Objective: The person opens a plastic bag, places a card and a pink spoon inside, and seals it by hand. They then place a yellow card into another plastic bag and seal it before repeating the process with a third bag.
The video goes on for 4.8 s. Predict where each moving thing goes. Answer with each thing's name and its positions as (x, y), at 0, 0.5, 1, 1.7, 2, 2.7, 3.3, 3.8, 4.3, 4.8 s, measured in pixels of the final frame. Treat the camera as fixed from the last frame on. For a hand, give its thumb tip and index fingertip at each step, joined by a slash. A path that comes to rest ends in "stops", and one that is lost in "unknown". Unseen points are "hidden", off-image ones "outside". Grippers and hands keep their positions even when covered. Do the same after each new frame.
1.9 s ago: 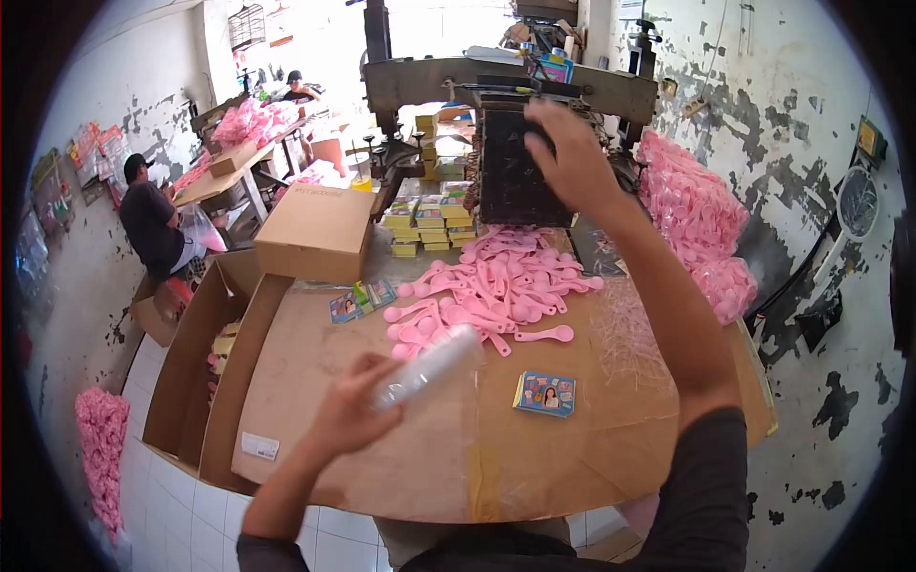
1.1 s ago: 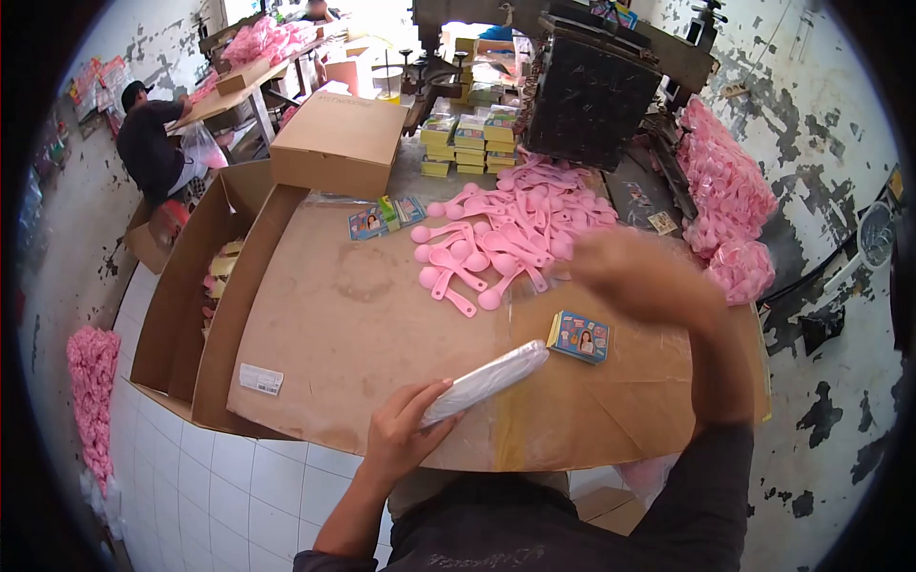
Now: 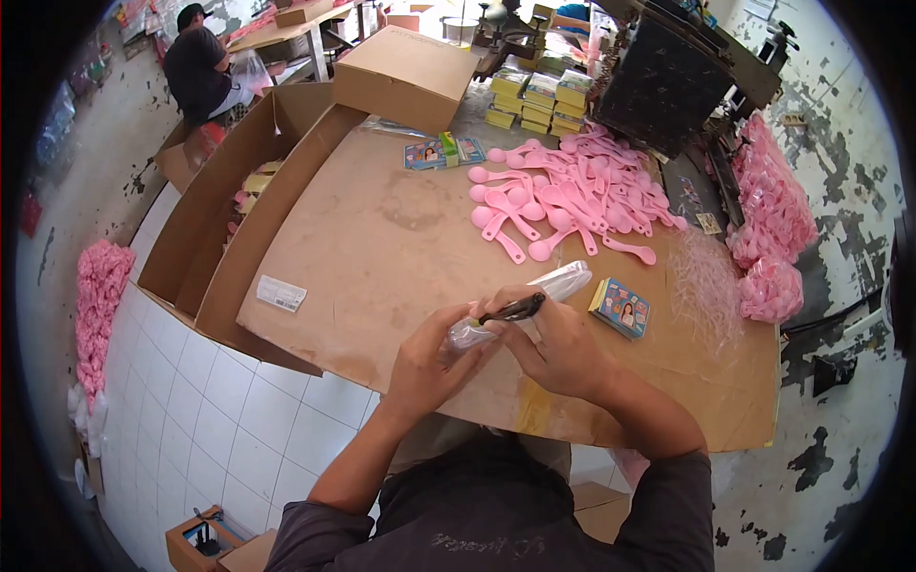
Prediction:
black pen-like cutter: (512, 310) (505, 323) (566, 320) (619, 291) (594, 272) (598, 262) (709, 136) outside outside hidden
right hand: (495, 328)/(495, 303) (489, 331)/(483, 309) (508, 329)/(514, 303) (559, 300)/(570, 281) (557, 284)/(563, 269) (577, 276)/(585, 264) (705, 155)/(707, 132) outside outside (542, 327)/(525, 298)

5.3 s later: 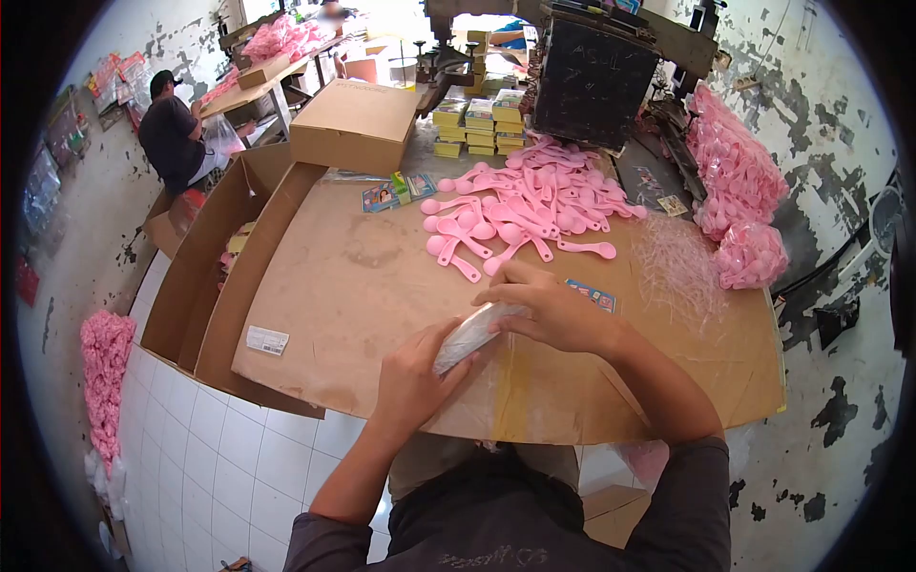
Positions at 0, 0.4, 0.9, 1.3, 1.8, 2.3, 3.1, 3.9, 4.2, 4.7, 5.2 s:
stack of clear plastic bags: (474, 333) (480, 334) (492, 327) (481, 322) (468, 314) (468, 332) (472, 329) (443, 326) stops
clear plastic wrapper: hidden hidden hidden hidden hidden hidden (502, 326) (479, 320) (476, 322) (478, 316) (470, 334)
left hand: (473, 361)/(458, 318) (474, 361)/(462, 324) (471, 361)/(459, 323) (466, 353)/(453, 316) (455, 354)/(435, 318) (434, 360)/(433, 329) (479, 398)/(443, 343) (460, 351)/(451, 267) (459, 347)/(444, 262) (464, 352)/(461, 277) (456, 353)/(453, 290)
right hand: (497, 328)/(484, 311) (499, 296)/(495, 289) (584, 247)/(575, 235) (546, 294)/(536, 276) (538, 274)/(543, 262) (543, 280)/(531, 267) (499, 339)/(502, 306) (501, 307)/(484, 303) (469, 348)/(472, 315) (494, 327)/(496, 307) (492, 316)/(474, 279)

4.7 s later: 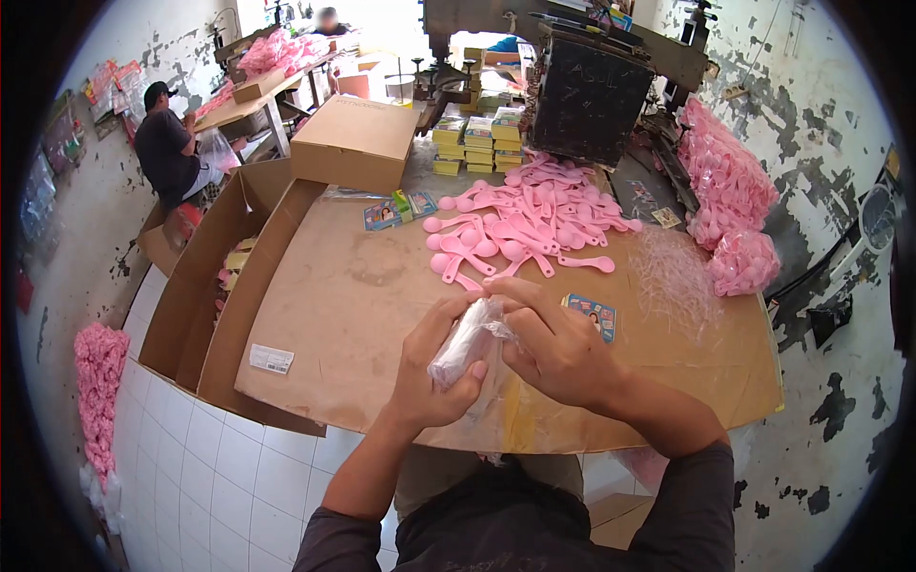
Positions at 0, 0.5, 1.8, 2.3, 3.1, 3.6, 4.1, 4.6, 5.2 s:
stack of clear plastic bags: (464, 342) (458, 344) (487, 370) (493, 383) (495, 384) (475, 375) (458, 342) (471, 341) (413, 320)
clear plastic wrapper: (494, 332) (486, 350) (527, 379) (534, 390) (532, 396) (527, 375) (504, 337) (505, 328) (475, 340)
left hand: (481, 367)/(477, 295) (473, 369)/(467, 308) (508, 384)/(466, 345) (515, 392)/(479, 352) (514, 398)/(477, 355) (493, 391)/(447, 358) (481, 351)/(435, 329) (486, 351)/(442, 332) (376, 296)/(351, 282)
right hand: (509, 342)/(512, 323) (508, 331)/(491, 297) (509, 314)/(502, 320) (500, 347)/(504, 348) (497, 349)/(498, 362) (513, 301)/(514, 298) (508, 330)/(517, 317) (515, 308)/(521, 304) (508, 338)/(486, 322)

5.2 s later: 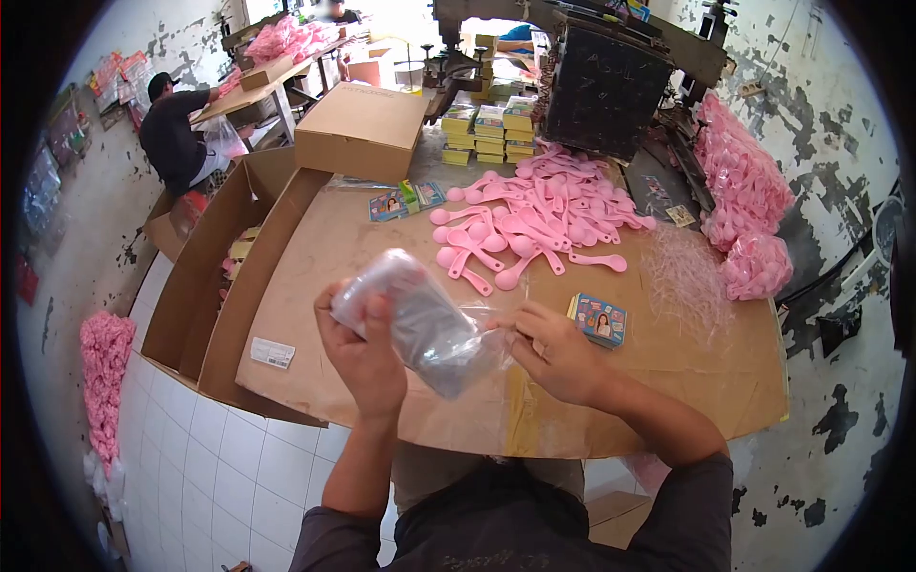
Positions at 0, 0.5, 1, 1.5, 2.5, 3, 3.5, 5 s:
stack of clear plastic bags: (415, 322) (326, 259) (370, 280) (372, 284) (372, 284) (372, 284) (372, 284) (371, 273)
clear plastic wrapper: (479, 343) (473, 377) (571, 384) (593, 379) (591, 450) (646, 471) (752, 453) hidden
left hand: (375, 297)/(350, 281) (262, 214)/(278, 196) (373, 226)/(375, 231) (366, 219)/(350, 216) (563, 466)/(576, 451) (627, 500)/(651, 467) (608, 518)/(640, 484) (386, 294)/(338, 223)
right hand: (514, 342)/(492, 325) (530, 366)/(521, 358) (625, 382)/(615, 376) (633, 387)/(627, 378) (573, 465)/(607, 427) (644, 475)/(657, 451) (753, 451)/(755, 450) (789, 411)/(802, 404)

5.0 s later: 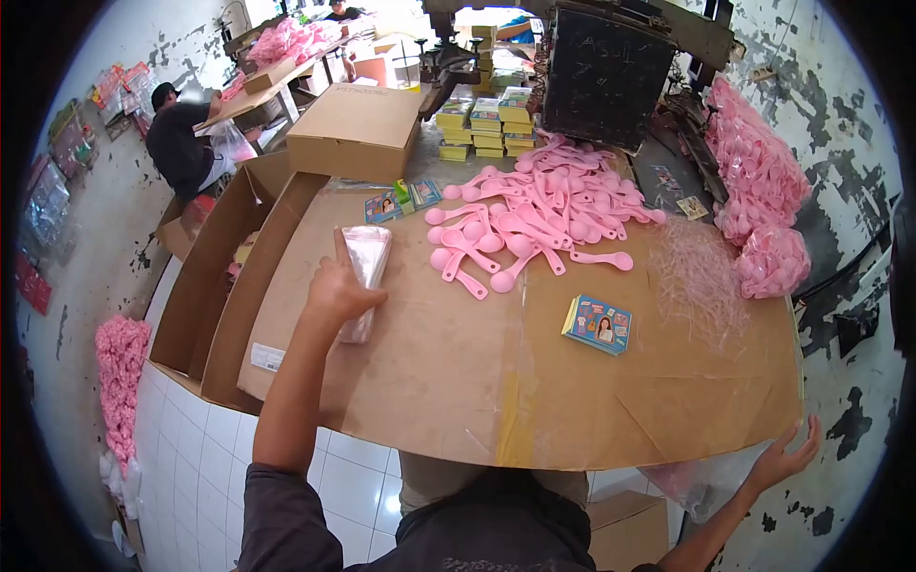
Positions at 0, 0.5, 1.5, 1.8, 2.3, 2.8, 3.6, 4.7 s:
stack of clear plastic bags: (362, 279) (342, 257) (345, 252) (340, 259) stops
clear plastic bag with pink strip: hidden hidden hidden hidden hidden (332, 259) (411, 244) (469, 354)
left hand: (379, 298)/(329, 228) (353, 228)/(306, 216) (355, 261)/(339, 248) (332, 269)/(328, 245) (313, 306)/(321, 283) (308, 281)/(313, 276) (373, 188)/(386, 208) (488, 337)/(482, 319)
right hand: (802, 424)/(815, 417) (639, 360)/(644, 331) (602, 330)/(603, 310) (604, 332)/(603, 314) (601, 334)/(600, 317) (599, 333)/(598, 316) (603, 335)/(602, 315) (615, 315)/(623, 289)

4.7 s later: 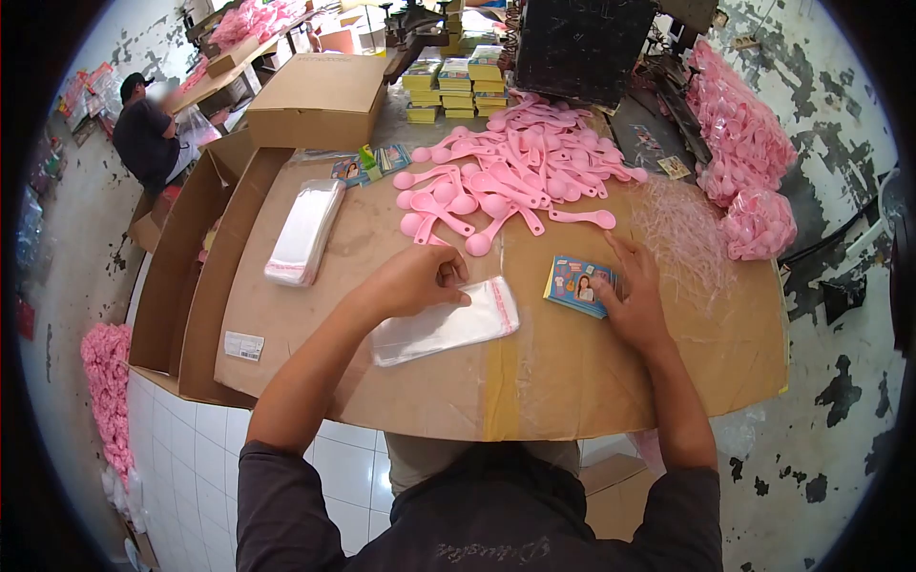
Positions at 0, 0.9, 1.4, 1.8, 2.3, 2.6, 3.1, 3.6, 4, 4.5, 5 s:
clear plastic bag with pink strip: (447, 323) (453, 326) (453, 326) (453, 326) (448, 328) (446, 328) (450, 327) (451, 322) (442, 344) (458, 310) (453, 325)
blue picture card: (582, 285) (582, 285) (582, 285) (582, 285) (552, 277) (536, 260) (551, 265) (565, 260) (561, 262) (570, 258) (555, 275)
left hand: (465, 304)/(458, 285) (462, 302)/(459, 285) (454, 285)/(454, 274) (470, 286)/(470, 275) (478, 284)/(485, 279) (484, 285)/(488, 288) (477, 292)/(474, 279) (455, 326)/(453, 285) (452, 340)/(442, 306) (483, 350)/(479, 304) (459, 295)/(450, 281)
right hand: (600, 276)/(608, 248) (764, 415)/(765, 410) (791, 388)/(795, 383) (604, 287)/(608, 265) (576, 271)/(574, 255) (559, 256)/(555, 239) (574, 255)/(569, 243) (587, 250)/(583, 238) (584, 252)/(580, 240) (593, 249)/(589, 236) (576, 265)/(571, 252)

